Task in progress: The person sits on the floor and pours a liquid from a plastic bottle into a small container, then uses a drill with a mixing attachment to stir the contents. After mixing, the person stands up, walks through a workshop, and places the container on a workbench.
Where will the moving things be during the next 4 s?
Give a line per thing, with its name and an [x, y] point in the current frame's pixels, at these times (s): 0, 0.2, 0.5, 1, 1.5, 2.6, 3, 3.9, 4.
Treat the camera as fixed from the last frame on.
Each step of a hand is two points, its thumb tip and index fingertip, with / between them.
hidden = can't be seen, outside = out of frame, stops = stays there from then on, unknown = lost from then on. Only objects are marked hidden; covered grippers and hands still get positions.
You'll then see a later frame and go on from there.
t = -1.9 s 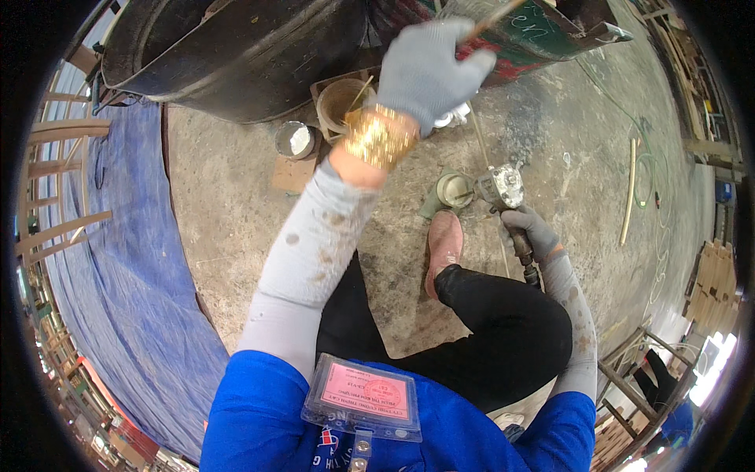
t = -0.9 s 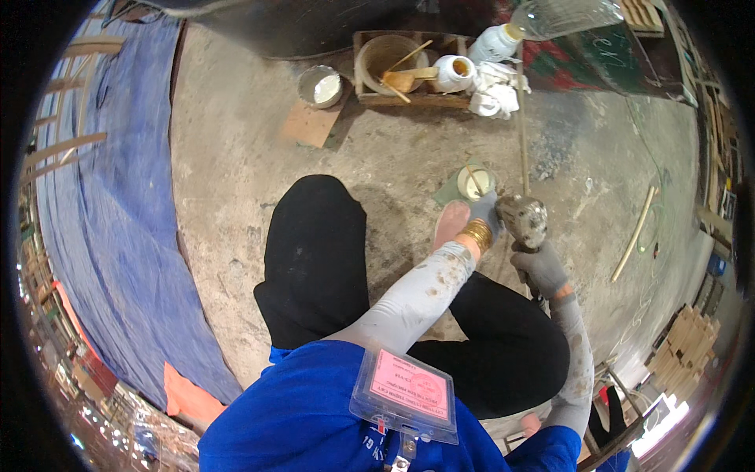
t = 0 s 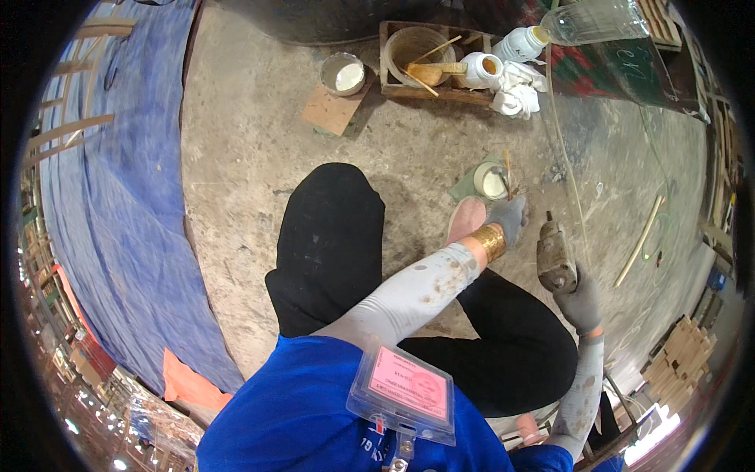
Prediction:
metal pneumatic drill: [557, 262] [557, 228] [555, 214] [567, 196] [567, 207] stops
small white cup on a green base: [490, 182] [490, 182] [490, 182] [490, 182] [490, 182] [494, 167] [614, 181] hidden hidden
wooden stirring stick: [508, 176] [497, 185] [462, 183] [376, 167] [346, 160] [536, 179] [658, 235] hidden hidden
thin metal mixing rod: [517, 192] [491, 189] [468, 188] [389, 168] [367, 151] [380, 151] hidden hidden hidden
left hand: [524, 192]/[526, 208] [504, 208]/[495, 221] [462, 211]/[453, 223] [400, 176]/[405, 191] [369, 161]/[378, 170] [477, 187]/[476, 179] [590, 171]/[583, 159] unknown
right hand: [555, 281]/[561, 257] [564, 243]/[572, 223] [557, 216]/[563, 212] [544, 177]/[553, 165] [520, 177]/[528, 163] [515, 216]/[511, 205] [649, 303]/[660, 264] unknown

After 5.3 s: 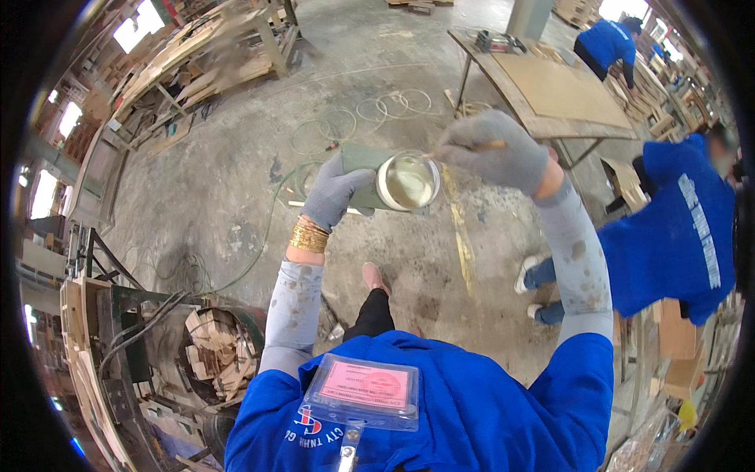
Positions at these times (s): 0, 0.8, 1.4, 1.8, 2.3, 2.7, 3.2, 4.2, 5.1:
small white cup on a green base: [406, 181] [366, 59] [373, 17] [369, 4] outside outside outside outside outside
wooden stirring stick: [466, 149] [392, 25] outside outside outside outside outside outside outside
left hand: [372, 171]/[376, 159] [344, 50]/[350, 49] [357, 13]/[358, 13] outside outside outside outside outside outside
right hand: [447, 153]/[449, 151] [372, 30]/[373, 33] outside/[387, 1] outside outside outside outside outside outside

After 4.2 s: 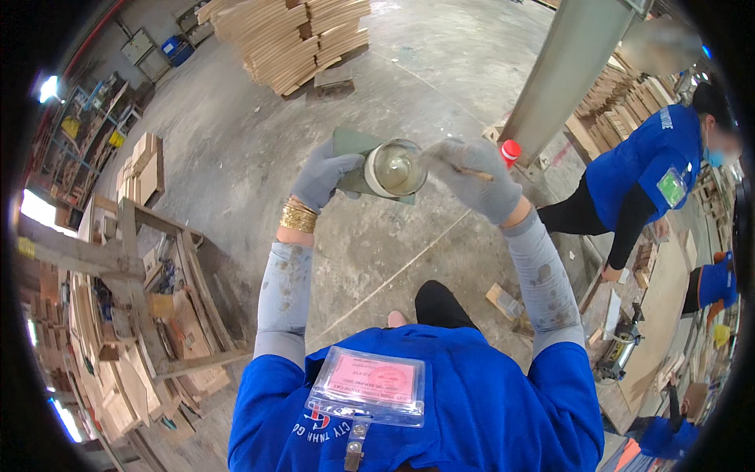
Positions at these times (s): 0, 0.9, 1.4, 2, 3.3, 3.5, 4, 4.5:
small white cup on a green base: [394, 169] [409, 48] [411, 15] outside [519, 8] [532, 13] [550, 22] [562, 26]
wooden stirring stick: [455, 168] [434, 33] [421, 1] outside [515, 2] [531, 9] [550, 15] [560, 20]
left hand: [360, 158]/[365, 146] [392, 36]/[394, 37] [400, 8]/[404, 10] outside [513, 2]/[516, 4] [525, 8]/[527, 9] [544, 16]/[546, 18] [557, 21]/[559, 24]
right hand: [431, 164]/[427, 159] [421, 30]/[420, 27] outside/[412, 0] outside outside/[515, 1] [530, 5]/[529, 7] [547, 12]/[547, 14] [558, 19]/[560, 19]

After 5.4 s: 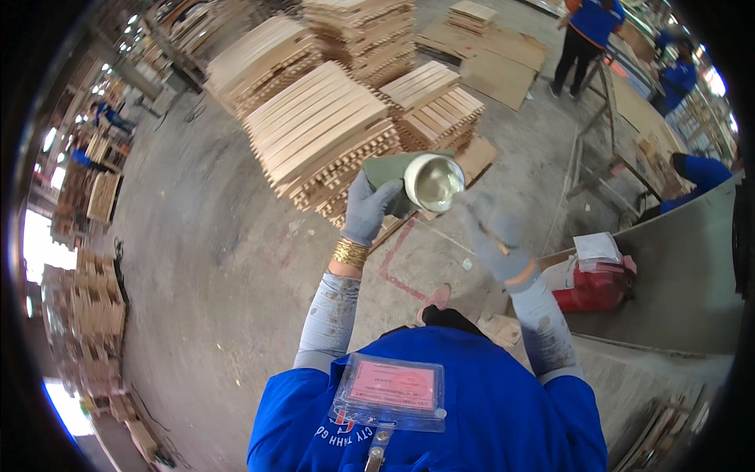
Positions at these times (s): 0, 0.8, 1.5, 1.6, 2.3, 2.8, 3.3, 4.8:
small white cup on a green base: [432, 183] [488, 87] [528, 73] [546, 75] [575, 63] [579, 42] [591, 45] [608, 41]
wooden stirring stick: [484, 227] [531, 93] [562, 76] [571, 65] [597, 54] [600, 39] [608, 36] [619, 38]
left hand: [397, 182]/[392, 166] [466, 76]/[468, 69] [514, 62]/[518, 61] [532, 65]/[535, 64] [565, 50]/[566, 52] [572, 31]/[572, 33] [582, 36]/[581, 36] [602, 33]/[603, 34]
right hand: [461, 211]/[461, 203] [511, 86]/[510, 87] [552, 68]/[551, 75] [560, 61]/[561, 65] [589, 46]/[588, 50] [593, 32]/[592, 36] [605, 31]/[603, 34] [615, 34]/[614, 36]

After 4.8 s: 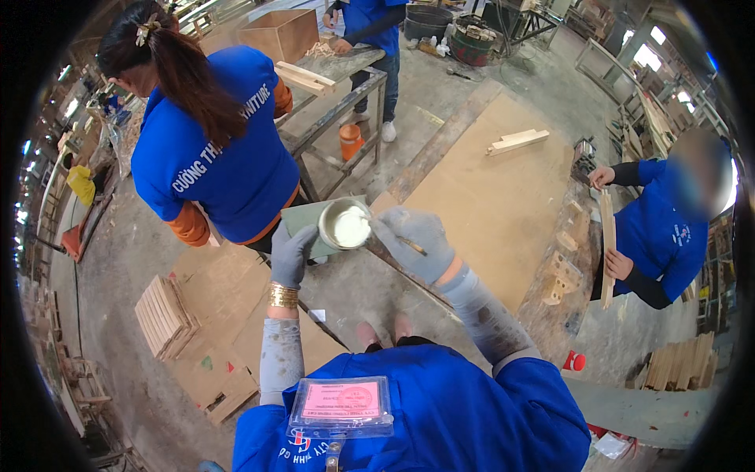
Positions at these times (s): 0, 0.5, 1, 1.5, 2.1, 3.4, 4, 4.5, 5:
small white cup on a green base: [343, 224] [347, 220] [355, 219] [349, 221] [346, 218] [347, 222] [302, 255] [302, 260] [297, 257]
wooden stirring stick: [395, 235] [401, 230] [410, 229] [403, 233] [406, 243] [422, 219] [357, 254] [350, 259] [349, 255]
left hand: [312, 227]/[309, 214] [317, 223]/[315, 211] [323, 219]/[322, 208] [317, 223]/[315, 211] [313, 220]/[312, 213] [317, 225]/[312, 214] [270, 269]/[262, 257] [270, 275]/[263, 261] [267, 269]/[260, 258]
right hand: [375, 238]/[376, 239] [383, 235]/[379, 227] [389, 233]/[386, 225] [377, 234]/[376, 230] [387, 238]/[385, 232] [393, 221]/[392, 224] [333, 256]/[333, 255] [323, 265]/[321, 264] [321, 258]/[322, 256]

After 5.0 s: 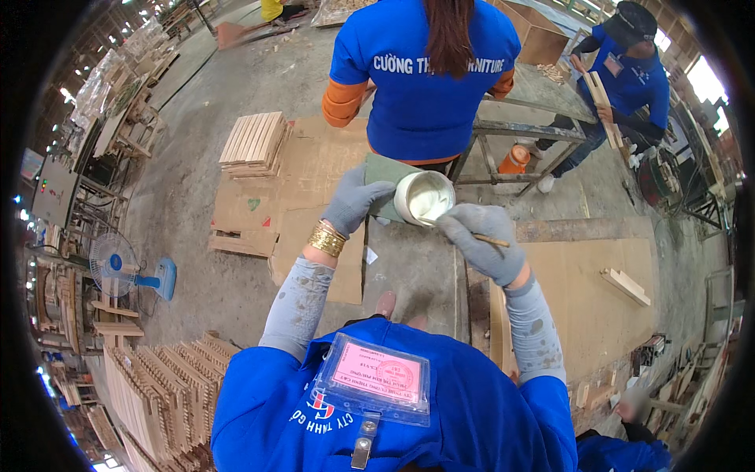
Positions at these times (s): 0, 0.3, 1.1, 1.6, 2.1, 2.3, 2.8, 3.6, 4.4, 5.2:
small white cup on a green base: [422, 198] [411, 195] [294, 188] [290, 157] [272, 157] [271, 158] [262, 151] [267, 136] [269, 132] [274, 156]
wooden stirring stick: [470, 234] [463, 223] [315, 181] [321, 133] [301, 131] [284, 121] [271, 131] [284, 87] [274, 106] [291, 140]
left hand: [393, 183]/[394, 171] [377, 185]/[378, 174] [269, 192]/[271, 182] [262, 163]/[265, 158] [248, 162]/[251, 160] [247, 162]/[251, 159] [239, 154]/[243, 148] [247, 140]/[252, 136] [248, 131]/[254, 129] [256, 161]/[257, 156]
right hand: [449, 216]/[450, 215] [438, 216]/[435, 215] [293, 182]/[298, 183] [298, 138]/[302, 140] [282, 140]/[287, 142] [267, 133]/[271, 131] [254, 138]/[260, 137] [267, 100]/[277, 101] [259, 120]/[265, 120] [273, 141]/[282, 142]

